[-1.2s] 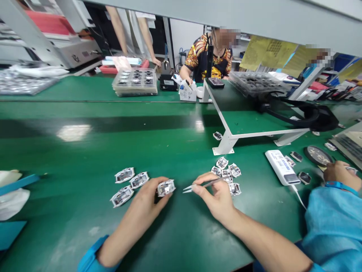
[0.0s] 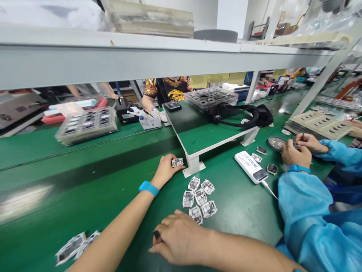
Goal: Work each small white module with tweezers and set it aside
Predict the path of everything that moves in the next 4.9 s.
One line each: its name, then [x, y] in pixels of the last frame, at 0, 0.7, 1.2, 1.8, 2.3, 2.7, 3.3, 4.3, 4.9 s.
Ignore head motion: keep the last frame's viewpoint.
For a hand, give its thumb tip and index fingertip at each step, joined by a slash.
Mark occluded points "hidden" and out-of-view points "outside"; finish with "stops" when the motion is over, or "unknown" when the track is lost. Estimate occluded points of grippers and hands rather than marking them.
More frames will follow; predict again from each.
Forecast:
metal tweezers: [157, 236] [169, 217] [158, 242] [166, 217] [167, 216] [167, 217] [166, 217] [167, 222] [164, 223]
small white module: [177, 162] [115, 271] outside outside outside outside outside outside outside
left hand: [184, 164]/[179, 160] [157, 255]/[158, 234] [152, 259]/[155, 239] [137, 245]/[149, 238] [145, 247]/[149, 235] [142, 246]/[147, 236] [143, 252]/[148, 238] [142, 241]/[149, 235] [140, 243]/[150, 237]
right hand: [143, 257]/[159, 244] [147, 232]/[149, 231] [134, 258]/[134, 260] [147, 233]/[153, 233] [148, 230]/[152, 229] [149, 230]/[152, 230] [146, 231]/[152, 229] [146, 235]/[149, 236] [143, 239]/[147, 239]

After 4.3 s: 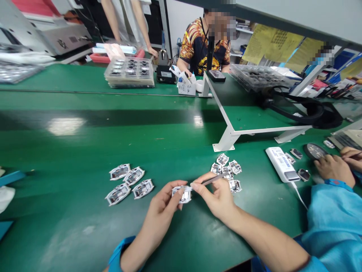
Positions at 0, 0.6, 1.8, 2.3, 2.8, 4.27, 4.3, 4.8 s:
left hand: [187, 187]/[187, 185] [186, 188]/[189, 187] [186, 196]/[190, 188] [185, 195]/[189, 185] [186, 191]/[190, 185] [206, 143]/[202, 138] [215, 141]/[210, 136] unknown

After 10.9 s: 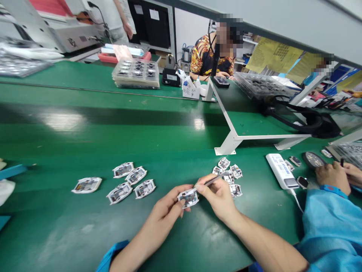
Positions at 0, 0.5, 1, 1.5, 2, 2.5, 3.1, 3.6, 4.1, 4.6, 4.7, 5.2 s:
metal tweezers: [210, 182] [210, 182] [210, 183] [211, 183] [213, 182] [211, 184] [217, 210] [208, 188] [212, 186] [213, 191] [213, 189] [214, 187]
small white module: [188, 198] [187, 199] [188, 199] [193, 199] [184, 205] [189, 211] hidden [181, 215] hidden hidden hidden [191, 210]
left hand: [188, 199]/[193, 191] [188, 199]/[194, 191] [188, 201]/[193, 190] [189, 193]/[193, 190] [189, 190]/[189, 187] [185, 190]/[190, 189] [186, 190]/[187, 194] [185, 190]/[189, 193] [188, 190]/[189, 195] [188, 191]/[189, 195] [188, 192]/[190, 193] [189, 194]/[190, 193]
right hand: [196, 185]/[197, 187] [196, 185]/[197, 187] [195, 187]/[197, 188] [196, 185]/[198, 186] [201, 183]/[201, 183] [195, 188]/[195, 187] [192, 209]/[189, 209] [194, 190]/[194, 189] [196, 191]/[195, 190] [194, 195]/[193, 196] [194, 193]/[194, 193] [196, 192]/[197, 191]

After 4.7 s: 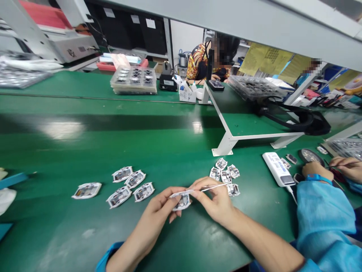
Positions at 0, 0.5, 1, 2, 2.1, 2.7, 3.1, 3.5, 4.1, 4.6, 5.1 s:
metal tweezers: [209, 188] [210, 186] [208, 190] [206, 183] [207, 183] [207, 194] [210, 187] [213, 187] [211, 180] [207, 183] [213, 199]
small white module: [144, 192] [144, 192] [144, 192] [144, 192] [144, 192] [145, 191] [160, 190] [186, 196] [182, 196] [185, 198] [180, 202]
small white module: [181, 200] [179, 199] [169, 201] [180, 181] [179, 165] [168, 141] stops
left hand: [185, 192]/[188, 193] [186, 194]/[187, 193] [184, 195]/[187, 193] [184, 181]/[185, 174] [182, 167]/[183, 160] [158, 187]/[151, 172] [166, 194]/[161, 187] [196, 202]/[193, 192] [193, 202]/[190, 188] [185, 188]/[192, 188] [184, 190]/[189, 192]
right hand: [191, 192]/[191, 192] [193, 191]/[193, 191] [193, 193]/[192, 194] [196, 184]/[195, 184] [196, 185]/[195, 184] [192, 194]/[193, 194] [197, 189]/[198, 186] [195, 190]/[196, 188] [198, 181]/[199, 182] [195, 185]/[195, 186] [191, 201]/[189, 202]

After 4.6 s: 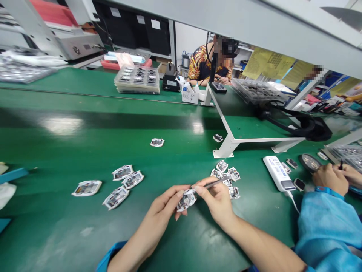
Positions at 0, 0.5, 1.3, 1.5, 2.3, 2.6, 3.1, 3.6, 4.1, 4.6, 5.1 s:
metal tweezers: [208, 185] [215, 202] [210, 190] [207, 188] [209, 187] [211, 193] [215, 189] [206, 201] [209, 196] [217, 180] [212, 185]
small white module: [187, 199] [182, 204] [182, 204] [182, 203] [183, 203] [183, 202] [184, 199] [176, 147] [171, 139] stops
small white module: [218, 138] [218, 138] [218, 138] [218, 138] [218, 138] [218, 138] [218, 138] [218, 138] [207, 136] [208, 165] [192, 200]
left hand: [186, 190]/[193, 190] [186, 192]/[189, 194] [188, 193]/[191, 196] [188, 193]/[191, 197] [189, 196]/[192, 195] [189, 196]/[192, 194] [190, 204]/[192, 190] [184, 150]/[181, 146] [203, 137]/[203, 131] [204, 171]/[200, 160] [192, 206]/[192, 193]
right hand: [196, 187]/[196, 188] [193, 203]/[190, 204] [192, 195]/[192, 196] [193, 193]/[193, 192] [194, 191]/[195, 191] [193, 195]/[192, 196] [194, 192]/[193, 194] [192, 202]/[193, 200] [194, 197]/[194, 194] [210, 179]/[210, 179] [195, 189]/[196, 189]

